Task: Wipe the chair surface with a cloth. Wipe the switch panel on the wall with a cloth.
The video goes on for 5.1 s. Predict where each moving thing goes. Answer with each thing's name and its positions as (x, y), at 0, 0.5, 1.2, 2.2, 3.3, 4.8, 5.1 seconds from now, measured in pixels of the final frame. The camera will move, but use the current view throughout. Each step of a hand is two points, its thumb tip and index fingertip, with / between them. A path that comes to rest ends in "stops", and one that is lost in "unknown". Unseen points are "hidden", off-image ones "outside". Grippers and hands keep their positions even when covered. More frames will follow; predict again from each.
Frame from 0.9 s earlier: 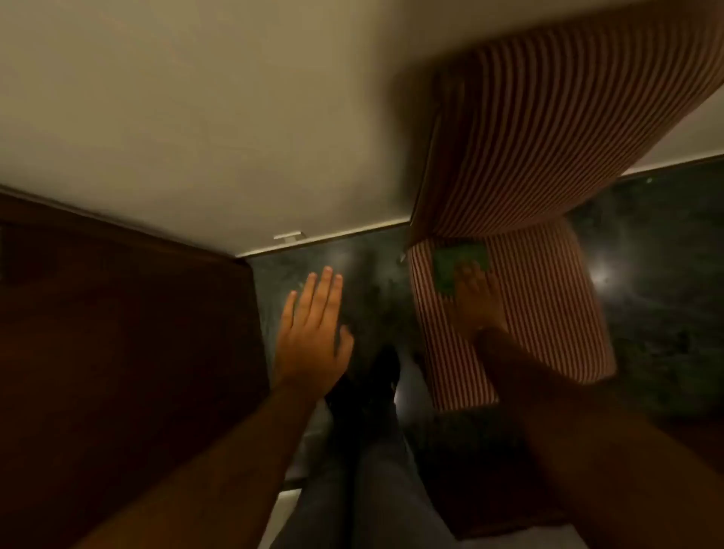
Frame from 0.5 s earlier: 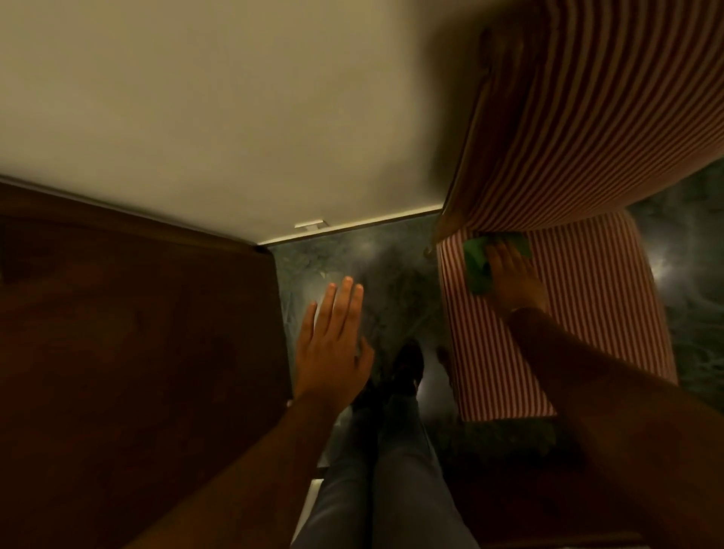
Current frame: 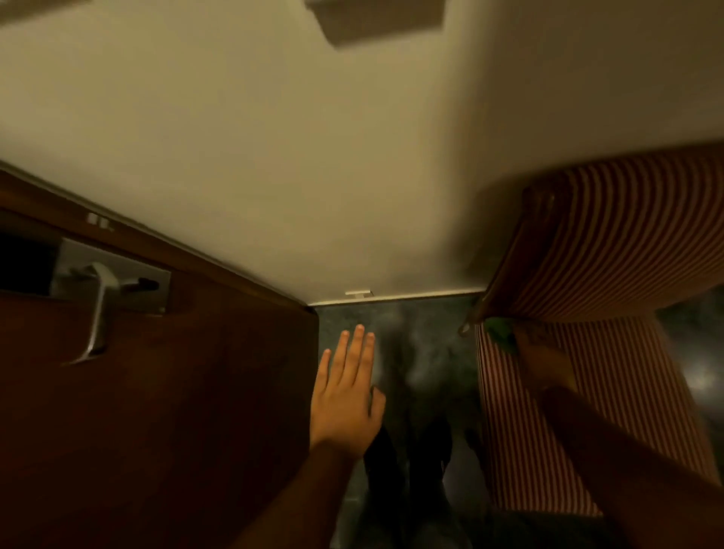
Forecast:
green cloth: (503, 335) (475, 287) outside outside outside outside outside
left hand: (373, 388)/(363, 332) (313, 314)/(271, 239) unknown
right hand: (521, 352)/(516, 320) (486, 329)/(497, 267) (158, 57)/outside (243, 44)/outside (156, 33)/outside outside outside

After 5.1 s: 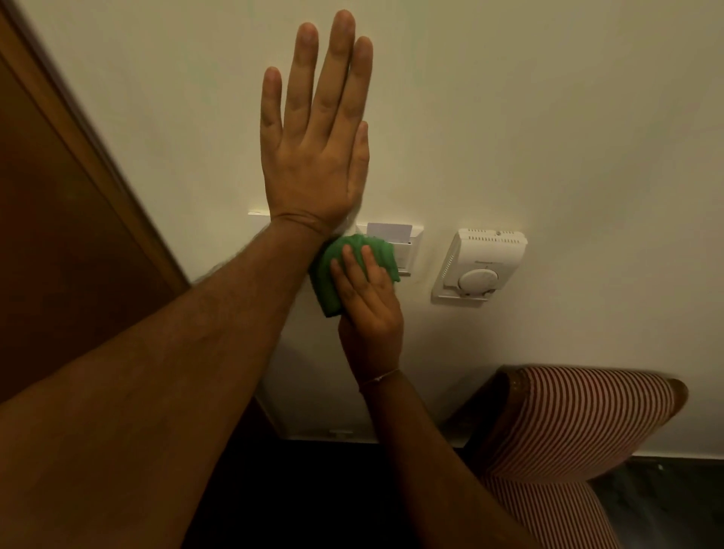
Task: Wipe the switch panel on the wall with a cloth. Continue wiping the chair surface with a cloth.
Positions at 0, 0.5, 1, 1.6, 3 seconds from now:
green cloth: (352, 271) (355, 268) (398, 273) (400, 293) (507, 502)
left hand: (354, 119)/(344, 47) (354, 122)/(338, 60) (346, 118)/(336, 53) (346, 119)/(336, 46) (439, 533)/(439, 496)
right hand: (350, 283)/(344, 258) (349, 280)/(343, 255) (400, 293)/(399, 260) (408, 315)/(400, 282) (512, 524)/(511, 497)

